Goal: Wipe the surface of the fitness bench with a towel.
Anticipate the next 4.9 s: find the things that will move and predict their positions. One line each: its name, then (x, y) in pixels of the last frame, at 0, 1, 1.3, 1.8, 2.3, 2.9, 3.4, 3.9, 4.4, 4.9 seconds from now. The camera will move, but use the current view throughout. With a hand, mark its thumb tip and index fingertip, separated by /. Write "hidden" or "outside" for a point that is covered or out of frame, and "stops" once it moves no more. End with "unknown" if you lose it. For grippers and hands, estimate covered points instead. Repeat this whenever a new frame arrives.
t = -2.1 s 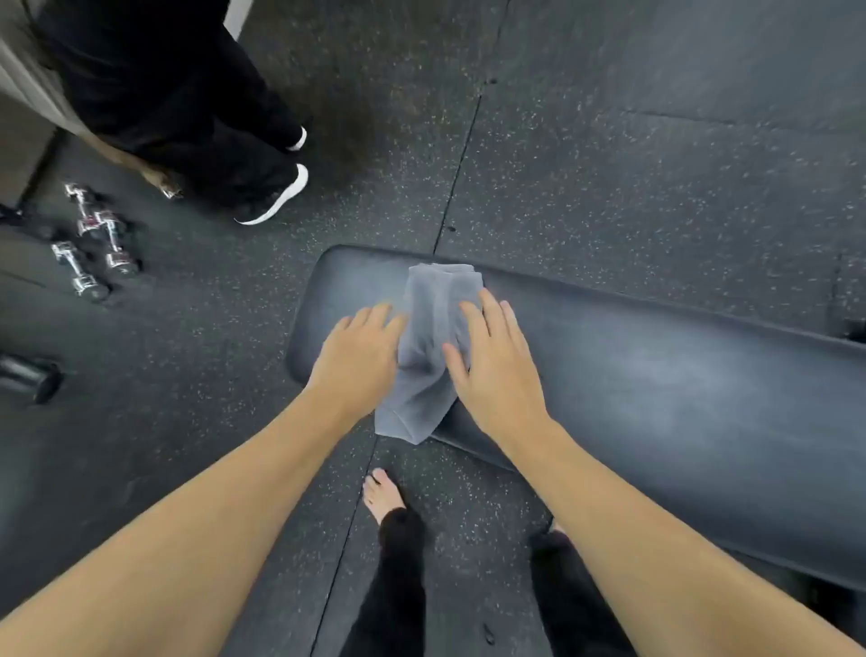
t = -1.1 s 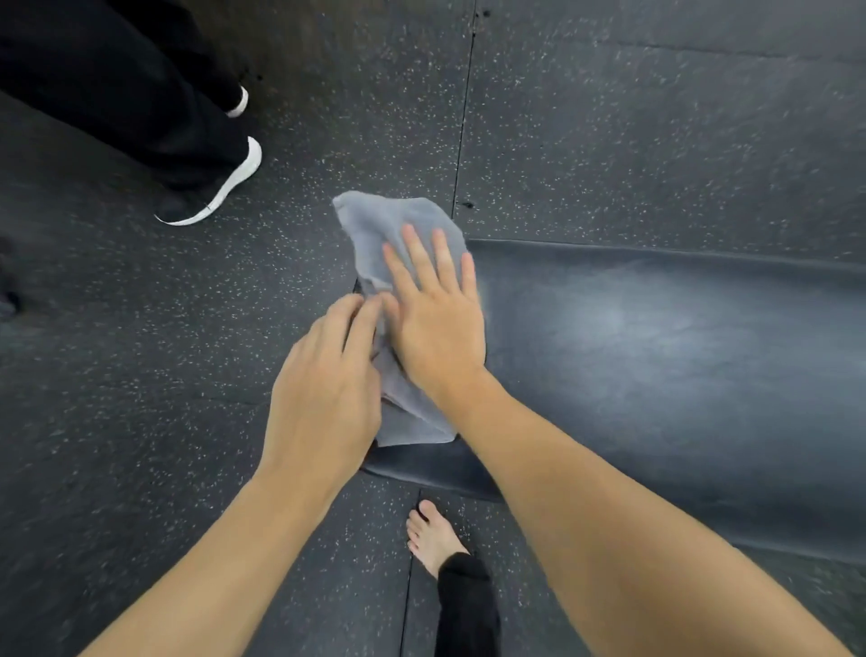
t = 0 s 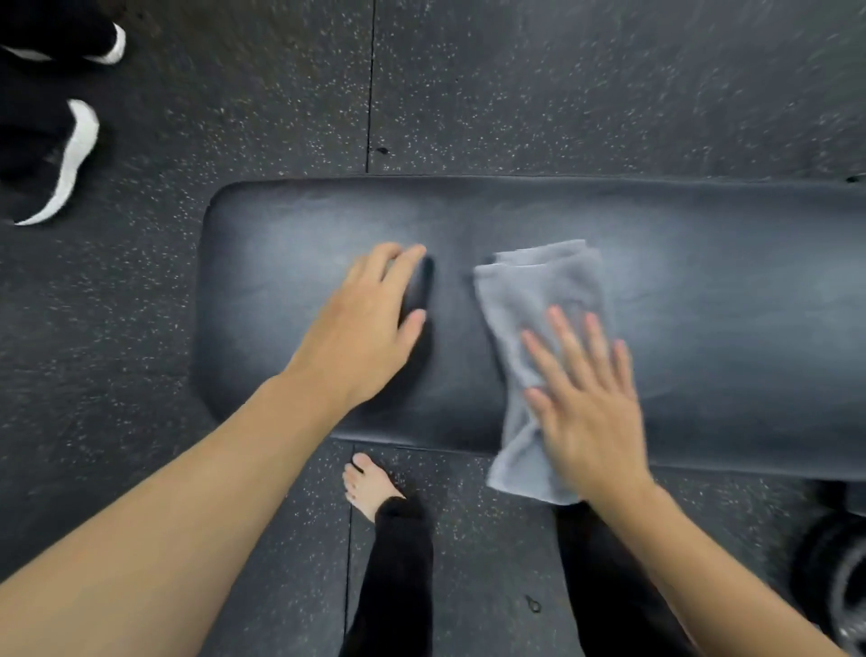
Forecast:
gray towel: (548, 366) (814, 286) (586, 366) outside (756, 285) (799, 353) outside outside outside outside
left hand: (420, 314)/(418, 245) (609, 411)/(542, 254) (549, 401)/(534, 267) (769, 428)/(741, 265) (737, 413)/(736, 259) (726, 402)/(740, 264) outside (861, 347)/outside outside outside
right hand: (536, 383)/(535, 331) (810, 263)/(803, 218) (559, 375)/(564, 320) outside (756, 268)/(744, 223) (775, 345)/(786, 295) outside outside outside outside

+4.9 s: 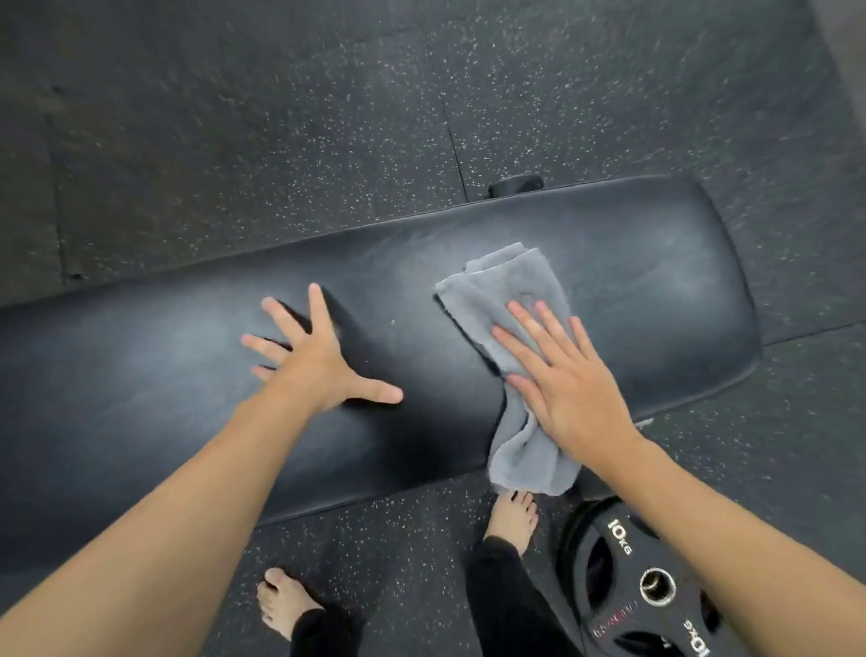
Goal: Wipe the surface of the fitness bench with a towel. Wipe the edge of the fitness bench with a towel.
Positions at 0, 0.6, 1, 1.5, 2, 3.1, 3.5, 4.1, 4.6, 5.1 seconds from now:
gray towel: (524, 363) (493, 299) (685, 231) (640, 363) (601, 248) (702, 204) (525, 237) (498, 231) (272, 275) (253, 281)
left hand: (409, 399)/(323, 281) (496, 371)/(383, 261) (497, 373)/(381, 261) (499, 375)/(385, 261) (468, 372)/(403, 245) (497, 277)/(471, 217) (492, 273)/(451, 215) (202, 328)/(184, 287) (204, 333)/(184, 287) outside
right hand: (515, 373)/(504, 326) (469, 292)/(458, 252) (679, 189)/(665, 159) (604, 384)/(611, 339) (587, 208)/(582, 184) (627, 166)/(611, 182) (446, 195)/(451, 207) (421, 198)/(424, 222) (203, 259)/(201, 258) (198, 258)/(191, 264)

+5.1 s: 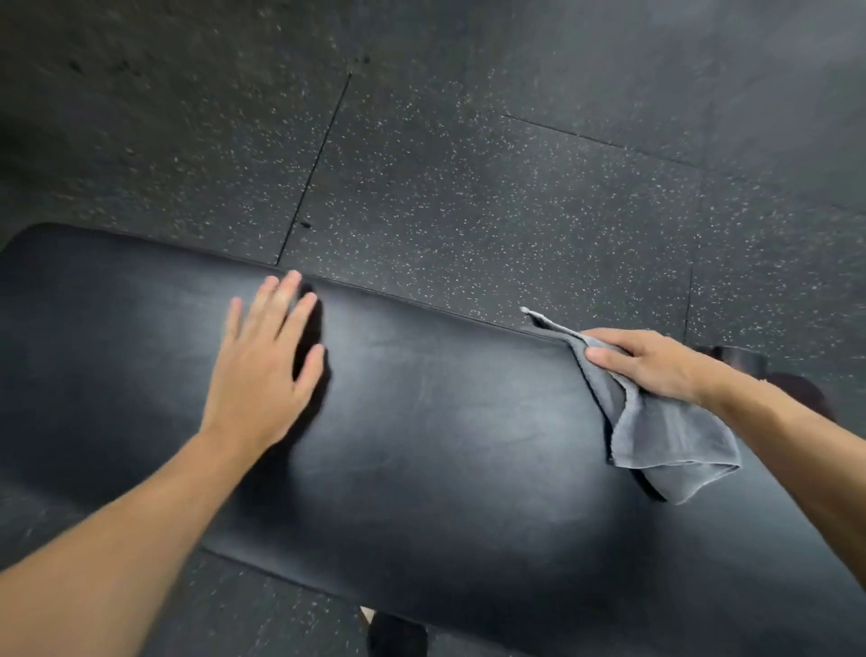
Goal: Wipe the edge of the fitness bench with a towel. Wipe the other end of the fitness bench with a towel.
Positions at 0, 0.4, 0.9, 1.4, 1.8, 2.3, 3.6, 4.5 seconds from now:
gray towel: (652, 410) (357, 333) (467, 357) (197, 292) (55, 280) (33, 391) (133, 492) (304, 576)
left hand: (315, 350)/(301, 302) (244, 334)/(222, 281) (246, 337)/(223, 283) (138, 327)/(127, 284) outside outside outside/(4, 347) (193, 443)/(216, 406)
right hand: (586, 350)/(563, 345) (289, 274)/(312, 272) (420, 303)/(416, 311) (131, 238)/(143, 234) outside/(23, 261) outside (87, 516)/(36, 482) (257, 561)/(285, 550)

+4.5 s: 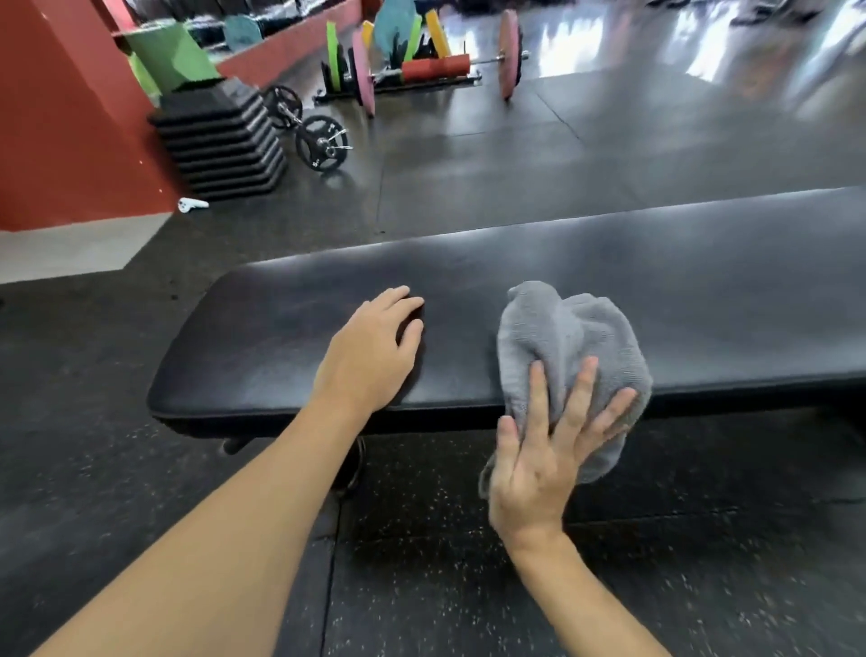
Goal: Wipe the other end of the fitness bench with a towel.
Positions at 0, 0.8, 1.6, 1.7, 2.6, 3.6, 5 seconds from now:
gray towel: (568, 379) outside outside outside outside outside outside
left hand: (414, 318)/(420, 296) (668, 299)/(653, 273) (733, 302)/(695, 273) (808, 305)/(767, 275) outside outside outside
right hand: (511, 406)/(539, 358) (857, 359)/outside outside outside outside outside outside

